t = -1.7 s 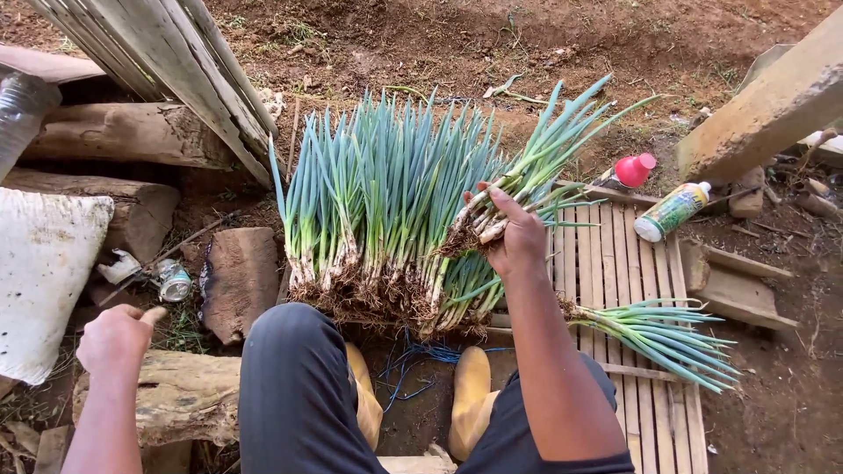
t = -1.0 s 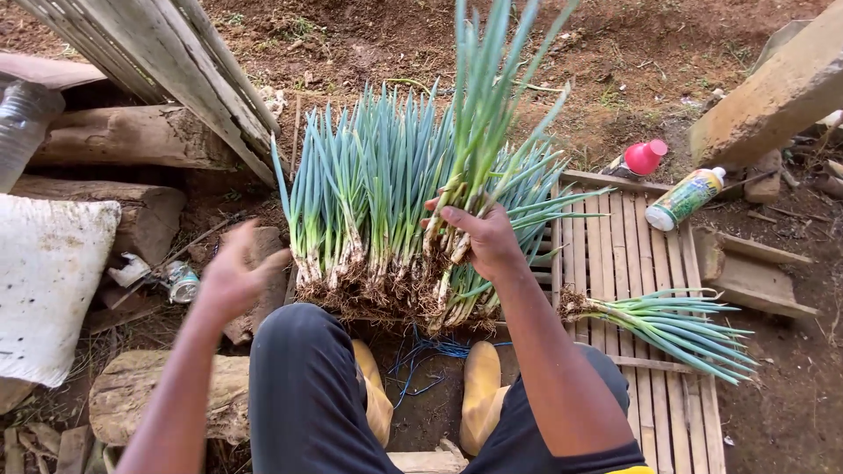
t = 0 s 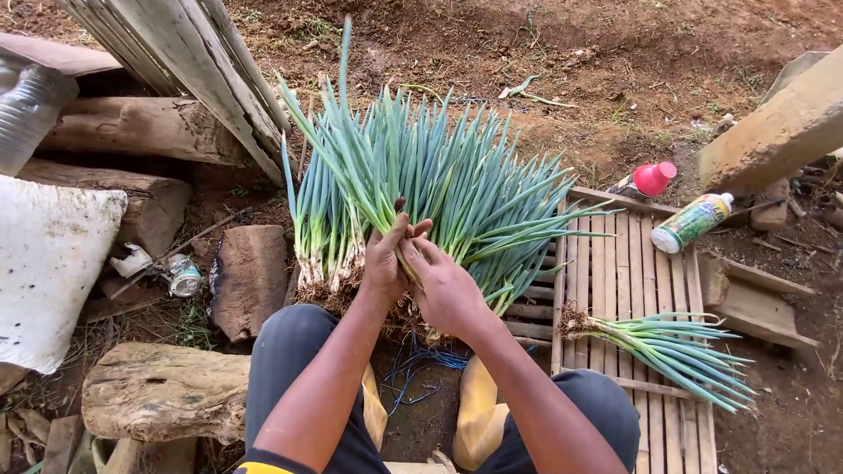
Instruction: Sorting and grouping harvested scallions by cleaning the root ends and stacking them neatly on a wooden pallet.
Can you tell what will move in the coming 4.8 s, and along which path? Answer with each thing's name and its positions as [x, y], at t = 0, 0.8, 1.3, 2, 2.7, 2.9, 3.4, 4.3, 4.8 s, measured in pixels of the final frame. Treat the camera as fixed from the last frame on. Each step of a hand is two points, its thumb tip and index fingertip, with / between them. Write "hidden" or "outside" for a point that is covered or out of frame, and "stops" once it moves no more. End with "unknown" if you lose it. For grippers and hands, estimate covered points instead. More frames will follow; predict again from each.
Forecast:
bunch of scallions: [369, 191] [354, 164] [387, 171] [317, 161] [345, 176] [360, 173] [372, 163] [341, 142] [352, 143]
left hand: [405, 211]/[404, 219] [390, 188]/[391, 186] [421, 204]/[408, 214] [334, 188]/[344, 183] [369, 200]/[384, 192] [389, 199]/[399, 197] [396, 181]/[389, 191] [362, 163]/[350, 178] [378, 168]/[365, 182]
right hand: [415, 284]/[397, 235] [422, 260]/[418, 244] [428, 263]/[422, 246] [414, 279]/[412, 279] [379, 292]/[399, 262] [388, 287]/[402, 264] [397, 276]/[418, 234] [399, 270]/[413, 268] [437, 244]/[426, 236]

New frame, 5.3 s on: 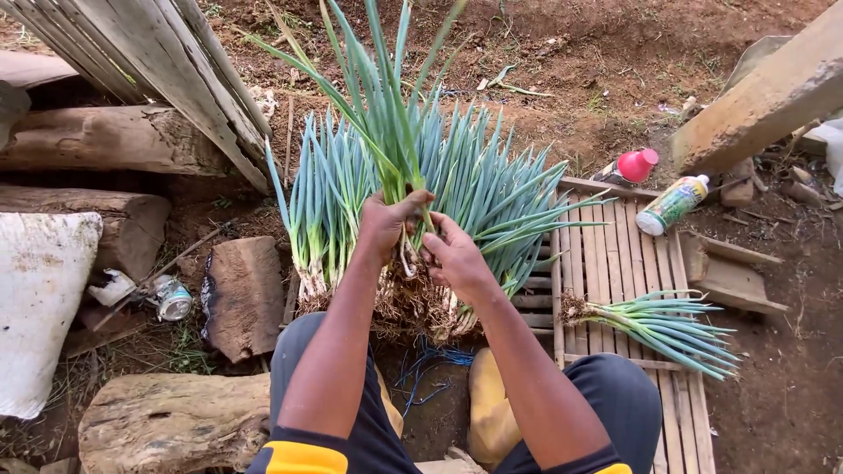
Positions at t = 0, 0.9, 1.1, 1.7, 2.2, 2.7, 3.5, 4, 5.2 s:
bunch of scallions: [395, 151] [344, 157] [351, 157] [323, 150] [320, 153] [369, 157] [387, 162] [353, 162] [314, 142]
left hand: [428, 189]/[414, 197] [385, 186]/[374, 192] [393, 186]/[380, 191] [365, 180]/[356, 183] [363, 173]/[355, 179] [397, 193]/[392, 199] [423, 196]/[412, 208] [391, 190]/[387, 204] [346, 160]/[346, 177]
right hand: [429, 235]/[420, 217] [444, 274]/[438, 270] [415, 267]/[416, 250] [408, 266]/[409, 259] [437, 341]/[428, 349] [435, 257]/[433, 235] [412, 257]/[413, 243] [383, 256]/[385, 233] [422, 281]/[421, 282]

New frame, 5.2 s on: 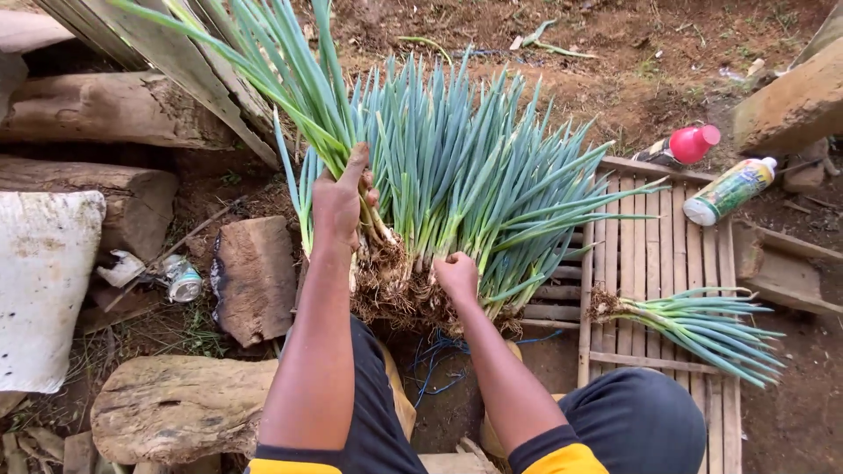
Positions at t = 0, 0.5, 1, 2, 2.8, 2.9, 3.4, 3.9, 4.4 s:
bunch of scallions: [324, 121] [356, 127] [392, 123] [392, 144] [377, 143] [365, 140] [403, 132] [422, 143] [423, 144]
left hand: [361, 144]/[361, 162] [390, 155]/[386, 171] [414, 166]/[418, 184] [444, 180]/[425, 188] [420, 171]/[415, 190] [405, 164]/[406, 176] [433, 161]/[428, 168] [450, 181]/[444, 183] [449, 184]/[447, 195]
right hand: [442, 268]/[441, 269] [467, 255]/[456, 227] [467, 232]/[468, 200] [449, 272]/[450, 252] [451, 265]/[454, 268] [482, 257]/[477, 255] [461, 285]/[484, 246] [479, 303]/[468, 302] [521, 295]/[512, 251]

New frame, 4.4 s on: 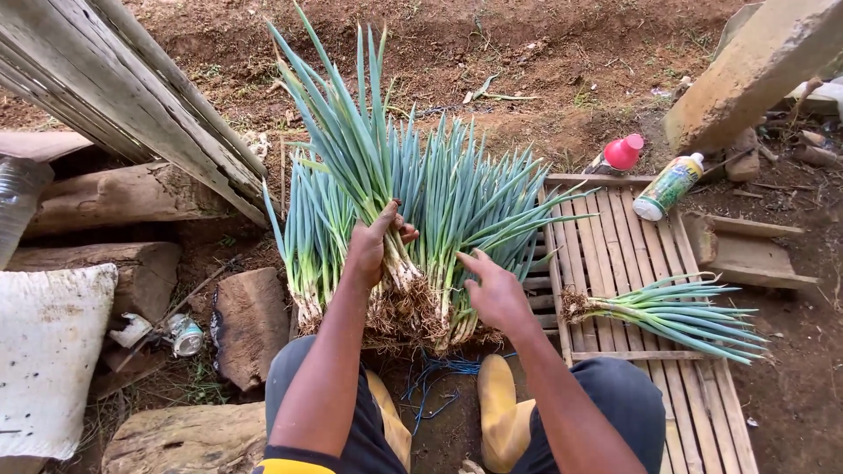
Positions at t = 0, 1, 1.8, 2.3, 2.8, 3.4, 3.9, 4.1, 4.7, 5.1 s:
bunch of scallions: [366, 178] [431, 196] [344, 192] [335, 195] [347, 189] [381, 183] [424, 186] [428, 190] [419, 184] [433, 184]
piece of blue string: hidden hidden hidden [423, 363] [410, 355] [436, 227] hidden hidden hidden hidden
left hand: [393, 206]/[395, 216] [462, 245]/[416, 233] [378, 201]/[371, 201] [367, 203]/[363, 204] [376, 197]/[374, 201] [411, 230]/[398, 232] [440, 248]/[431, 240] [452, 242]/[425, 236] [445, 240]/[426, 250] [450, 242]/[426, 236]
right hand: [467, 288]/[454, 252] [422, 278]/[422, 274] [424, 370]/[437, 390] [419, 366]/[426, 360] [410, 370]/[410, 369] [459, 237]/[456, 224] [439, 259]/[436, 258] [440, 249]/[433, 261] [410, 272]/[415, 261] [409, 268]/[416, 270]

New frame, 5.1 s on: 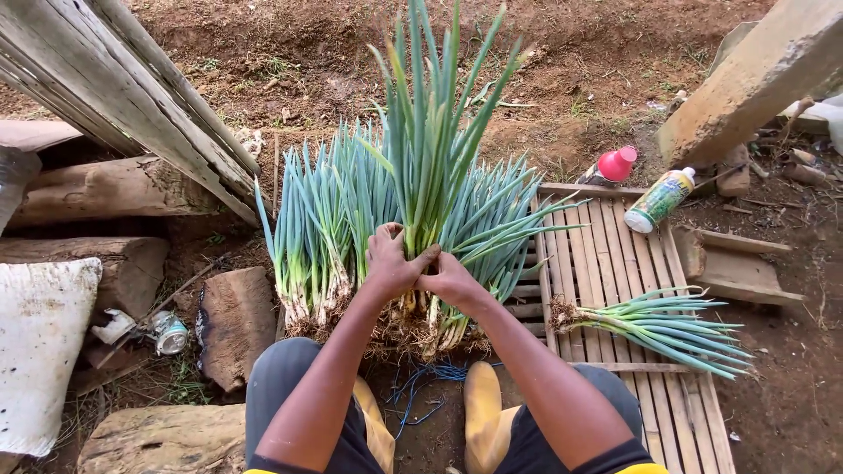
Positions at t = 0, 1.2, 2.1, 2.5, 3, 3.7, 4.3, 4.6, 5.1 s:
bunch of scallions: [424, 191] [463, 198] [443, 195] [440, 184] [431, 209] [435, 231] [432, 229] stops
piece of blue string: hidden [417, 250] hidden hidden hidden [426, 282] [453, 298] [428, 276] [420, 280]
left hand: [439, 249]/[416, 242] [410, 237]/[416, 224] [435, 246]/[423, 238] [408, 239]/[421, 236] [411, 258]/[417, 259] [423, 285]/[430, 279] [421, 284]/[425, 280] [418, 281]/[424, 279] [414, 280]/[418, 277]
right hand: [395, 275]/[403, 277] [425, 251]/[427, 254] [415, 246]/[423, 253] [410, 248]/[412, 246] [410, 269]/[415, 268] [422, 287]/[429, 294] [425, 288]/[443, 263] [417, 290]/[422, 279] [437, 289]/[417, 275]

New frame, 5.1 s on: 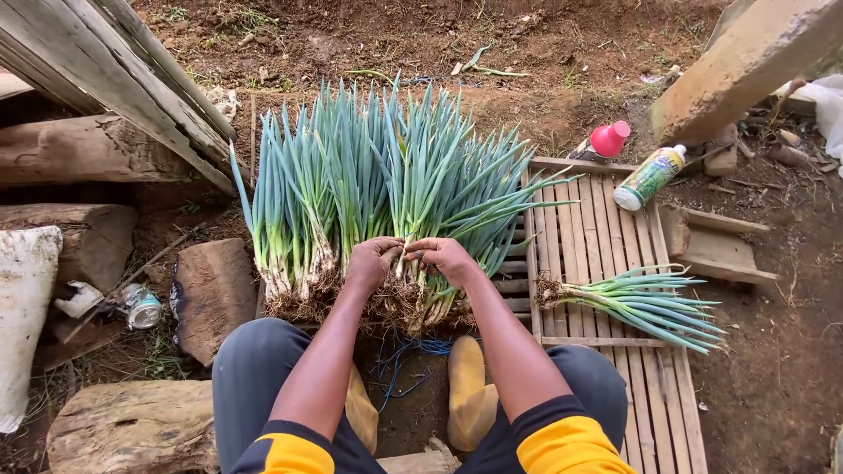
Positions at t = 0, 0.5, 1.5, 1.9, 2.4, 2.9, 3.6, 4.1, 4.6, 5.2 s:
left hand: [401, 253]/[405, 250] [400, 252]/[405, 250] [404, 255]/[405, 250] [408, 248]/[407, 248] [406, 243]/[402, 240] [409, 249]/[408, 252] [409, 249]/[407, 253] [397, 255]/[393, 248] [389, 269]/[391, 275] [405, 255]/[407, 260]
right hand: [424, 263]/[404, 248] [414, 259]/[403, 247] [409, 244]/[410, 239] [409, 250]/[405, 245] [409, 254]/[412, 236] [412, 247]/[415, 245] [407, 251]/[406, 250] [422, 258]/[421, 257] [421, 266]/[420, 266] [438, 254]/[438, 255]

